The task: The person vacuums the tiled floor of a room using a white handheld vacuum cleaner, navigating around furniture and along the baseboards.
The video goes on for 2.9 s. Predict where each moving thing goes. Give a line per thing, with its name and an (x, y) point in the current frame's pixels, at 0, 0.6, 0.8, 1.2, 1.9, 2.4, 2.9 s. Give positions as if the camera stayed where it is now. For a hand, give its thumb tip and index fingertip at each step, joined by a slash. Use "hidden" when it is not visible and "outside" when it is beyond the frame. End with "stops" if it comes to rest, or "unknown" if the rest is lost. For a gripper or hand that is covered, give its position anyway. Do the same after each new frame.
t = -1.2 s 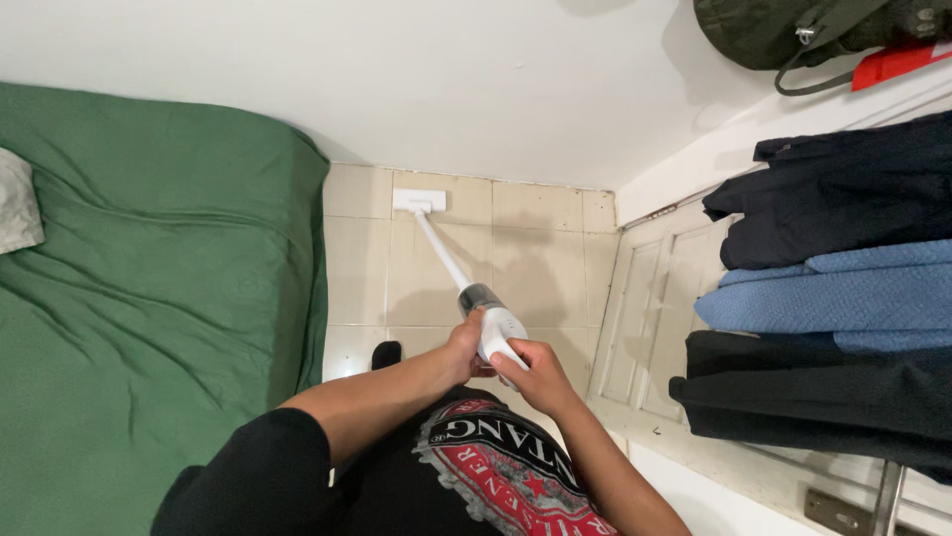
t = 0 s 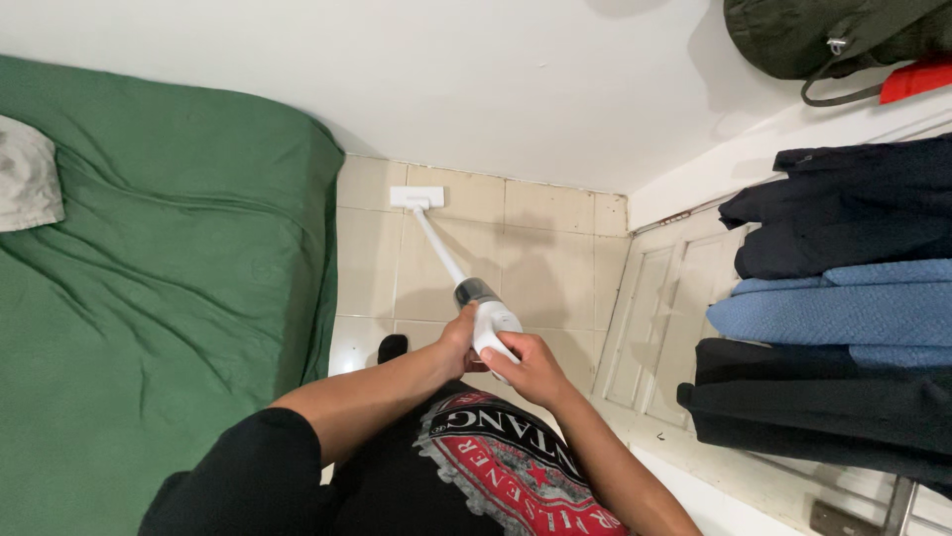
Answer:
white stick vacuum cleaner: (474, 295) (467, 292) (470, 295) (471, 296) (470, 297) (468, 289) (443, 257)
left hand: (473, 303)/(496, 323) (476, 300)/(503, 318) (478, 300)/(507, 319) (478, 303)/(508, 328) (474, 306)/(508, 328) (463, 299)/(495, 322) (429, 263)/(465, 276)
right hand: (486, 353)/(487, 362) (500, 338)/(500, 330) (524, 324)/(513, 321) (540, 336)/(513, 344) (510, 337)/(498, 335) (499, 332)/(509, 312) (473, 344)/(477, 302)

